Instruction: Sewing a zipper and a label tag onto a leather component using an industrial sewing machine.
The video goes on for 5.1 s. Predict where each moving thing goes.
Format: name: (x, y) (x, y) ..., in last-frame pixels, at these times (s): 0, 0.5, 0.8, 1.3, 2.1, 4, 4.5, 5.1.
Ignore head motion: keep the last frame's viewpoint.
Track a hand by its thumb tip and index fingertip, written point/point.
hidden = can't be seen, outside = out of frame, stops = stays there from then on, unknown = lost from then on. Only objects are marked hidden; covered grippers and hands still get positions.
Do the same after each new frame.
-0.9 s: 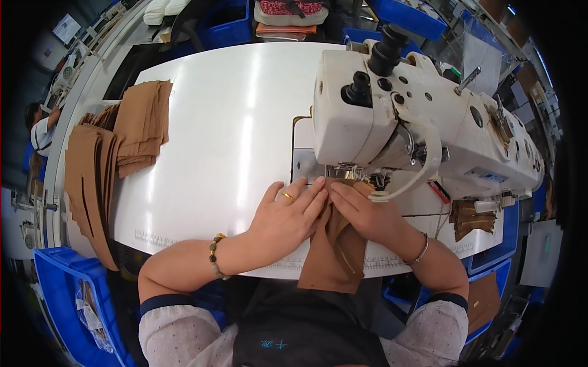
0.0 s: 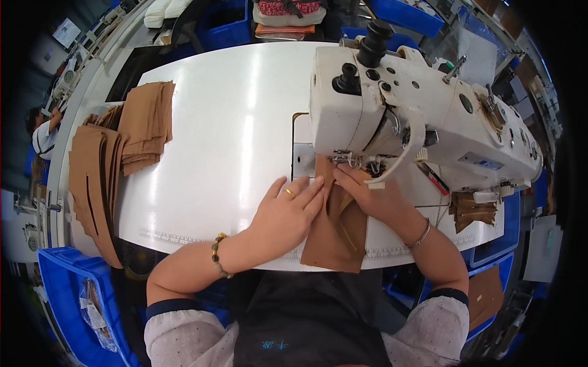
left hand: (310, 215)/(319, 193) (296, 278)/(314, 266) (296, 266)/(314, 254) (322, 214)/(322, 172) (317, 220)/(324, 174) (314, 225)/(322, 182) (317, 222)/(325, 179) (319, 217)/(326, 171)
right hand: (347, 185)/(337, 175) (333, 270)/(321, 255) (325, 278)/(321, 261) (322, 290)/(323, 270) (339, 208)/(330, 197) (336, 220)/(331, 193) (337, 217)/(333, 189) (346, 209)/(335, 179)

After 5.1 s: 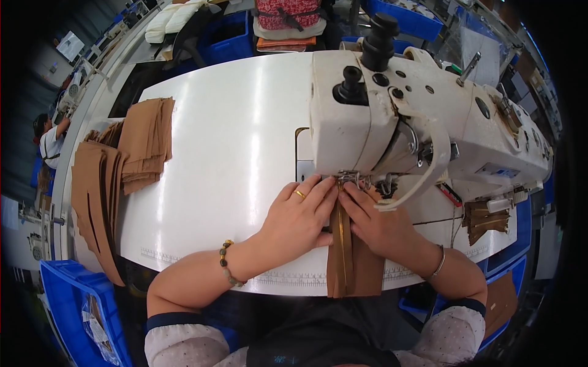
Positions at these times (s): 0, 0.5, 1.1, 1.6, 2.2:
left hand: (326, 237)/(333, 189) (322, 247)/(342, 220) (326, 279)/(338, 260) (325, 286)/(334, 270) (320, 295)/(334, 287)
right hand: (355, 227)/(342, 197) (354, 249)/(354, 226) (343, 295)/(334, 285) (335, 303)/(333, 296) (334, 261)/(333, 204)

